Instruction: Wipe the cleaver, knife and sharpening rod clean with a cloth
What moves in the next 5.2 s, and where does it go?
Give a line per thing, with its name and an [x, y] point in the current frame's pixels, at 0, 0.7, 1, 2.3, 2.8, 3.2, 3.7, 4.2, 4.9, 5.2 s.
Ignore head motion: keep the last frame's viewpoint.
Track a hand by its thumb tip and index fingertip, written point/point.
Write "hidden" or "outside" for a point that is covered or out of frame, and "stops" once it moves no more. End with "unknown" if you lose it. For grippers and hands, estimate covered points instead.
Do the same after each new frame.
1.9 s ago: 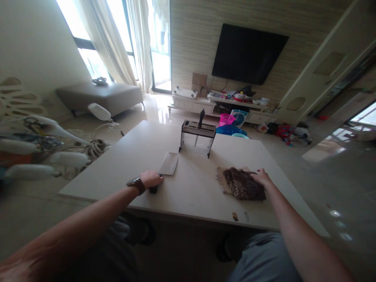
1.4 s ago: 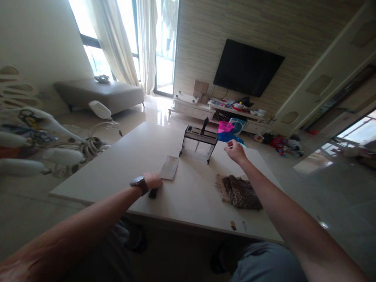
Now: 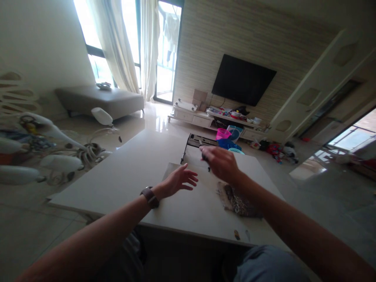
brown and beige cloth: [236, 202] [236, 202] [236, 202] [216, 176] [216, 179] [215, 182] [229, 175] [232, 174] [214, 183] [222, 177]
sharpening rod with black handle: [203, 153] [197, 173] [198, 171] [209, 175] [211, 181] [210, 188] [211, 188] [208, 184] [210, 188] [209, 187]
left hand: [188, 164]/[196, 177] [206, 184]/[205, 186] [205, 184]/[201, 185] [215, 188]/[207, 189] [218, 194]/[210, 195] [217, 197]/[208, 198] [213, 197]/[206, 199] [206, 190]/[201, 197] [214, 190]/[205, 196] [213, 190]/[206, 197]
right hand: [203, 157]/[198, 153] [233, 189]/[231, 185] [258, 197]/[260, 199] [228, 178]/[224, 174] [220, 181]/[219, 177] [218, 182]/[218, 179] [232, 172]/[232, 170] [235, 172]/[233, 170] [215, 186]/[215, 180] [222, 180]/[223, 175]

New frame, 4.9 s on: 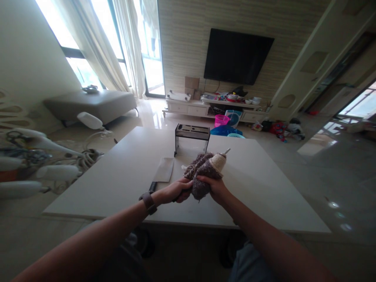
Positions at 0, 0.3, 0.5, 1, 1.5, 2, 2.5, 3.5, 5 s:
brown and beige cloth: [205, 172] [212, 166] [220, 160] [225, 160] [208, 169] [218, 162] [235, 156] [213, 165] [224, 159]
left hand: [196, 181]/[189, 188] [195, 181]/[189, 189] [194, 182]/[188, 190] [191, 180]/[189, 186] [198, 182]/[197, 186] [194, 182]/[191, 186] [186, 176]/[185, 183] [197, 177]/[194, 187] [196, 179]/[194, 186]
right hand: [198, 177]/[200, 170] [205, 170]/[208, 163] [214, 162]/[217, 159] [219, 160]/[220, 157] [201, 174]/[204, 167] [211, 164]/[215, 159] [228, 156]/[232, 151] [207, 167]/[211, 162] [216, 162]/[219, 157]

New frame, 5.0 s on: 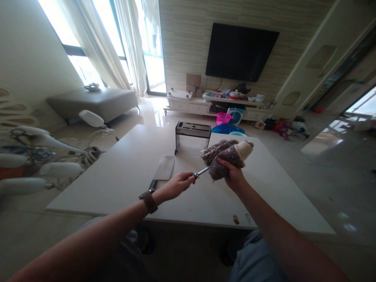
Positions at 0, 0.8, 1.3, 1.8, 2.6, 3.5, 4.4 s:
brown and beige cloth: [226, 157] [212, 163] [216, 163] [236, 156] [211, 166] [231, 155] [214, 164]
left hand: [197, 177]/[194, 184] [201, 178]/[202, 177] [203, 180]/[203, 176] [193, 181]/[191, 183] [201, 176]/[197, 183] [197, 180]/[194, 188] [201, 179]/[199, 179]
right hand: [217, 160]/[221, 154] [204, 169]/[207, 162] [208, 166]/[212, 160] [228, 156]/[232, 152] [203, 171]/[204, 167] [223, 158]/[226, 154] [206, 168]/[208, 163]

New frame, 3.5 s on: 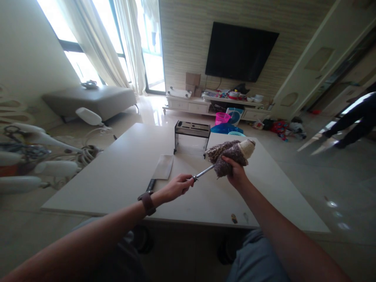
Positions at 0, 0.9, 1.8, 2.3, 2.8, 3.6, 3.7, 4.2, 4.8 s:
brown and beige cloth: [230, 155] [212, 164] [231, 156] [244, 153] [212, 163] [228, 155] [234, 154] [233, 157] [214, 164]
left hand: [196, 180]/[193, 187] [200, 178]/[198, 178] [195, 182]/[191, 183] [194, 180]/[191, 183] [200, 175]/[196, 183] [197, 178]/[194, 185] [196, 179]/[193, 185] [195, 177]/[191, 179] [202, 179]/[203, 176]
right hand: [222, 157]/[225, 153] [205, 168]/[207, 163] [222, 157]/[226, 153] [234, 151]/[236, 148] [204, 169]/[204, 165] [220, 158]/[223, 153] [226, 155]/[229, 150] [222, 156]/[224, 152] [203, 172]/[205, 166]

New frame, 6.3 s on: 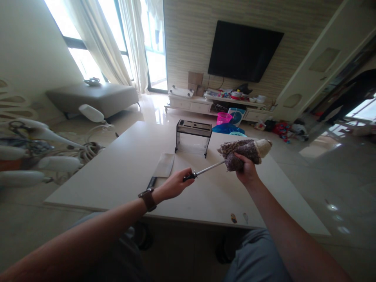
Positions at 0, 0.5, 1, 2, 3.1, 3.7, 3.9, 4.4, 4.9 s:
brown and beige cloth: [243, 153] [245, 152] [245, 153] [216, 162] [237, 154] [245, 154] [236, 156] [212, 163] [219, 160]
sharpening rod with black handle: [201, 172] [201, 171] [201, 171] [201, 170] [204, 174] [199, 168] [200, 162] [201, 170] [203, 169]
left hand: [195, 180]/[193, 181] [193, 179]/[191, 180] [193, 180]/[191, 180] [201, 174]/[195, 180] [197, 179]/[195, 186] [194, 176]/[191, 179] [195, 173]/[192, 175] [202, 175]/[201, 173] [200, 178]/[198, 178]
right hand: [234, 153]/[236, 150] [236, 153]/[238, 150] [236, 154]/[238, 150] [206, 170]/[207, 164] [228, 156]/[231, 152] [234, 153]/[236, 149] [224, 157]/[226, 152] [203, 170]/[205, 164] [209, 166]/[213, 160]

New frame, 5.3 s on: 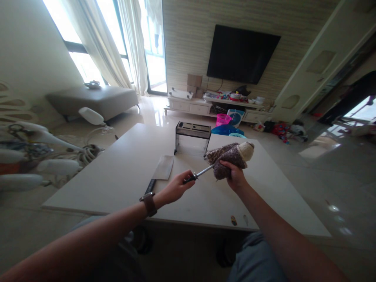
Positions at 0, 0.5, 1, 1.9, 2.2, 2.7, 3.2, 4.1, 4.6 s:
brown and beige cloth: [229, 158] [239, 156] [234, 157] [215, 164] [226, 159] [241, 155] [217, 163] [233, 156] [241, 155]
right hand: [220, 162]/[223, 157] [230, 157]/[233, 154] [223, 160]/[225, 156] [206, 170]/[209, 164] [217, 163]/[220, 159] [231, 156]/[234, 153] [207, 169]/[209, 163] [225, 158]/[228, 155] [230, 155]/[232, 152]

